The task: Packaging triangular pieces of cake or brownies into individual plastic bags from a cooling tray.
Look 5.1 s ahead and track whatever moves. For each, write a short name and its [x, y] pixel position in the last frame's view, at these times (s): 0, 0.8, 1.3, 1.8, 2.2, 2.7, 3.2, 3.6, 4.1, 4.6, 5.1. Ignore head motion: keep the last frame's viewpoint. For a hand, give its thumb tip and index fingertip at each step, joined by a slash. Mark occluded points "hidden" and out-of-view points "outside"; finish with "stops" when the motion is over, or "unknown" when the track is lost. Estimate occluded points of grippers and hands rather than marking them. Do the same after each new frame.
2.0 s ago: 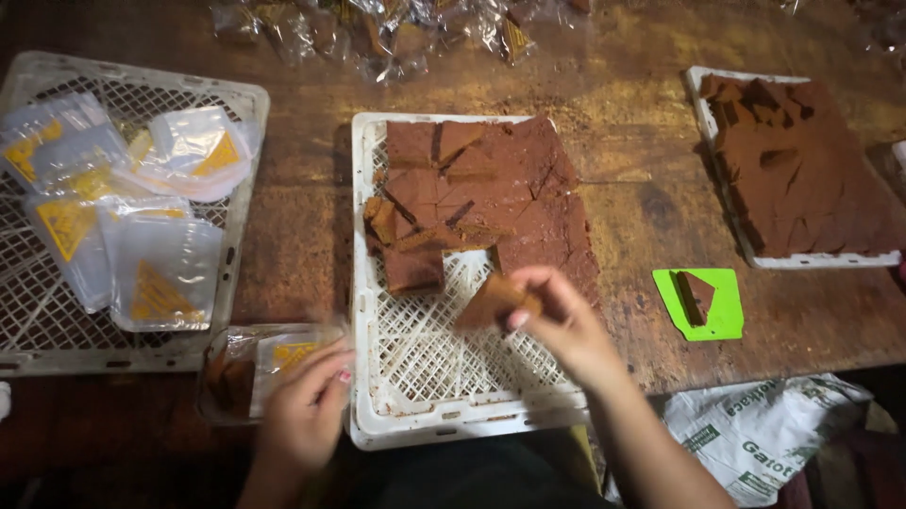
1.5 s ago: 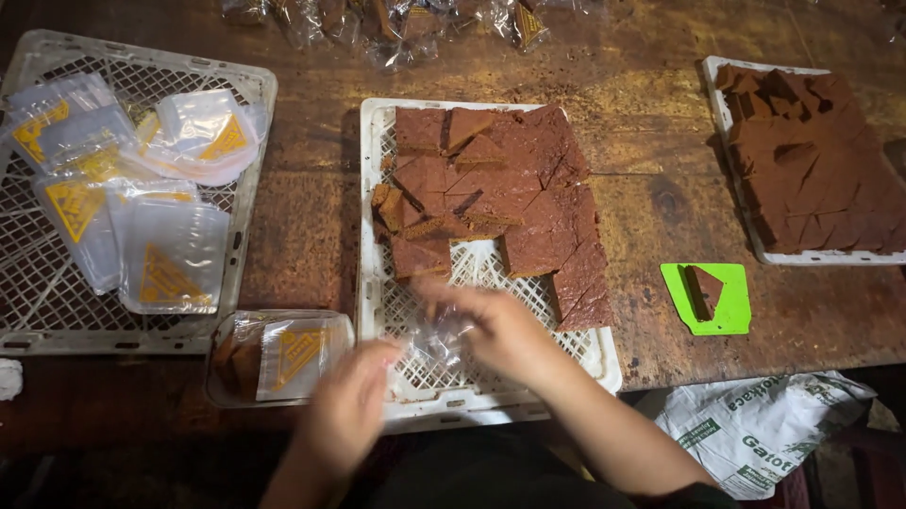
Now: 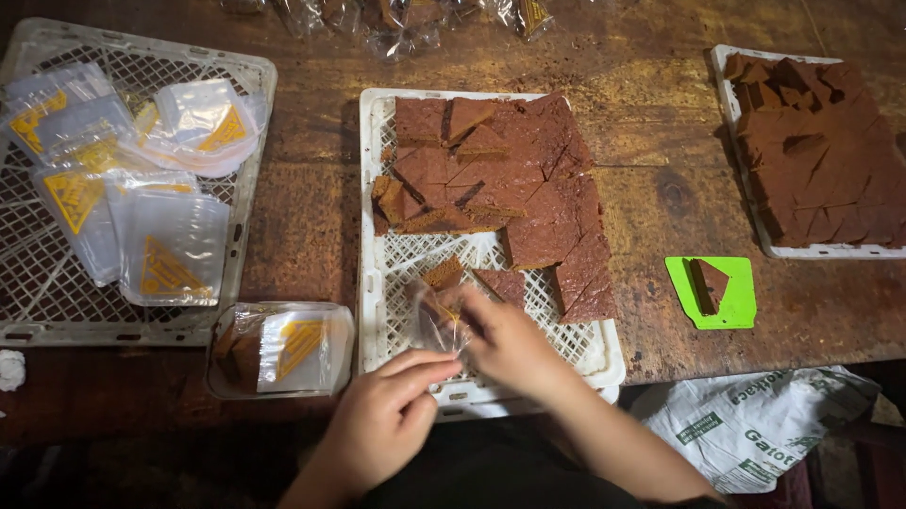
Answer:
triangular brown cake piece: [443, 273] [335, 352] hidden hidden hidden hidden hidden hidden hidden hidden hidden
triangular brown cake piece: [501, 284] [501, 284] [501, 284] [402, 346] [379, 351] [451, 312] hidden hidden hidden hidden hidden
triangular brown cake piece: hidden [433, 220] [433, 220] [433, 220] [433, 220] [433, 220] [402, 267] [390, 345] hidden hidden hidden
triangular brown cake piece: hidden hidden hidden hidden hidden hidden hidden hidden hidden [489, 310] [482, 358]
clear bag with yellow label: hidden hidden [299, 350] [363, 337] [375, 345] [452, 334] hidden hidden hidden hidden hidden
clear bag with yellow label: hidden hidden hidden hidden [294, 347] [294, 347] [297, 343] [359, 336] hidden hidden hidden
clear bag with yellow label: hidden hidden hidden hidden hidden hidden hidden [285, 350] [304, 345] stops
left hand: [419, 384]/[453, 360] [339, 361]/[352, 317] [326, 376]/[335, 366] [366, 362]/[376, 309] [368, 378]/[384, 304] [376, 367]/[379, 345] [335, 372]/[338, 367] [369, 356]/[392, 306] [342, 377]/[346, 378] [328, 359]/[316, 358] [319, 370]/[343, 340]
right hand: [459, 342]/[438, 333] [383, 359]/[344, 342] [514, 272]/[511, 230] [443, 363]/[417, 343] [411, 387]/[383, 375] [465, 295]/[425, 276] [432, 282]/[424, 268] [406, 356]/[387, 326] [488, 200]/[495, 139] [479, 301]/[470, 304] [478, 374]/[477, 354]

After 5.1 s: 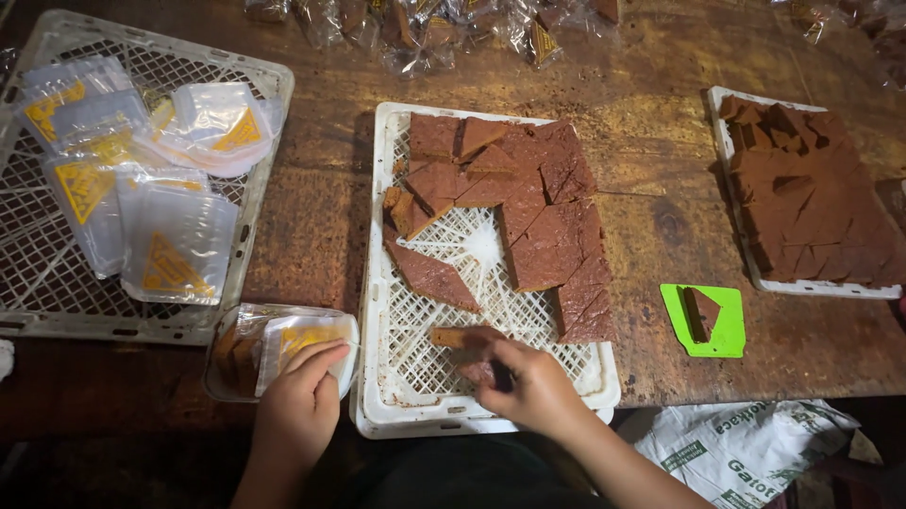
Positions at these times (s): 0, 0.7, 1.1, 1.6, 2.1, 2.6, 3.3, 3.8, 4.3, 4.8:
triangular brown cake piece: [456, 336] [457, 347] [457, 353] [413, 348] hidden hidden hidden hidden hidden hidden
triangular brown cake piece: [450, 288] [450, 288] [450, 288] [450, 288] [445, 280] [434, 319] [417, 17] hidden hidden hidden
triangular brown cake piece: [412, 266] [412, 266] [412, 266] [412, 266] [412, 266] [412, 266] [412, 266] [373, 315] hidden hidden
triangular brown cake piece: hidden hidden hidden hidden hidden hidden [401, 203] [401, 203] [401, 203] [430, 298]
clear bag with yellow label: [310, 349] [463, 389] hidden hidden hidden hidden hidden hidden hidden hidden
clear bag with yellow label: hidden [296, 361] [307, 346] [376, 344] hidden hidden hidden hidden hidden hidden
clear bag with yellow label: hidden hidden hidden [292, 355] [303, 350] [321, 347] [409, 26] hidden hidden hidden
clear bag with yellow label: hidden hidden hidden hidden hidden hidden [301, 349] [305, 342] [376, 19] hidden
left hand: [320, 375]/[345, 346] [415, 409]/[444, 382] [313, 373]/[321, 361] [380, 366]/[398, 316] [327, 380]/[338, 377] [358, 359]/[377, 333] [335, 375]/[342, 368] [329, 376]/[342, 328] [342, 377]/[345, 366] [340, 375]/[347, 365]
right hand: [480, 386]/[479, 366] [481, 365]/[446, 349] [475, 365]/[473, 335] [450, 378]/[428, 345] [446, 299]/[444, 254] [458, 324]/[436, 299] [472, 274]/[447, 242] [400, 323]/[385, 316] [432, 206]/[418, 161] [431, 296]/[417, 280]

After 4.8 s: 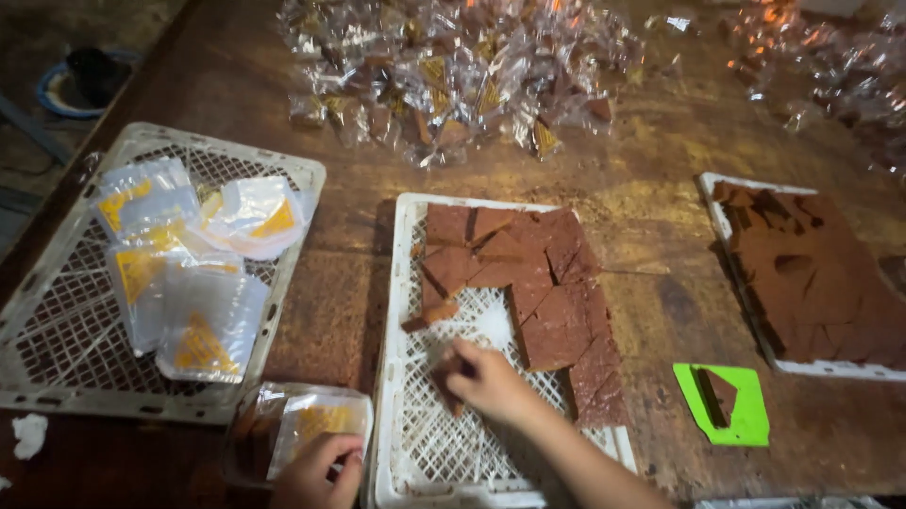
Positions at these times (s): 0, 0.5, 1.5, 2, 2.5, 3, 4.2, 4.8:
triangular brown cake piece: [450, 380] [452, 414] hidden hidden hidden hidden hidden hidden
triangular brown cake piece: [430, 315] [430, 315] [448, 393] hidden hidden hidden hidden hidden
triangular brown cake piece: hidden [455, 268] [455, 268] [449, 282] [469, 290] [444, 383] hidden hidden
triangular brown cake piece: hidden [439, 294] [439, 294] [439, 294] [439, 294] [439, 294] [513, 333] hidden
clear bag with yellow label: [323, 428] [455, 425] hidden hidden hidden hidden hidden hidden
clear bag with yellow label: hidden [315, 432] [444, 414] hidden hidden hidden hidden hidden
left hand: [358, 457]/[366, 446] [426, 487]/[463, 448] [403, 449]/[421, 422] [352, 449]/[352, 456] [391, 446]/[399, 437] [417, 406]/[426, 354] [441, 408]/[458, 384] [382, 449]/[384, 429]
right hand: [451, 379]/[438, 362] [474, 427]/[441, 425] [453, 377]/[431, 375] [464, 297]/[446, 281] [481, 304]/[474, 289] [481, 407]/[459, 383] [516, 351]/[512, 320] [553, 381]/[521, 350]

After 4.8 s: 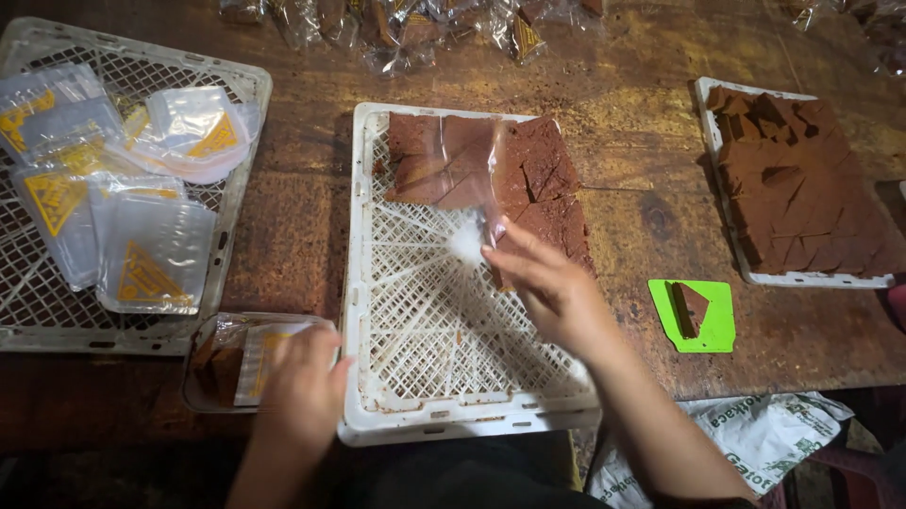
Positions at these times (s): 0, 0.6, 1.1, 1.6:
triangular brown cake piece: hidden [463, 300] [453, 312] [449, 323]
triangular brown cake piece: hidden [505, 263] [460, 280] [438, 278]
clear bag with yellow label: [280, 359] [285, 355] [358, 328] [381, 329]
left hand: [346, 372]/[346, 353] [332, 362]/[335, 357] [374, 370]/[397, 327] [393, 382]/[420, 352]
right hand: [515, 296]/[481, 266] [497, 296]/[496, 297] [485, 287]/[488, 272] [452, 289]/[455, 283]

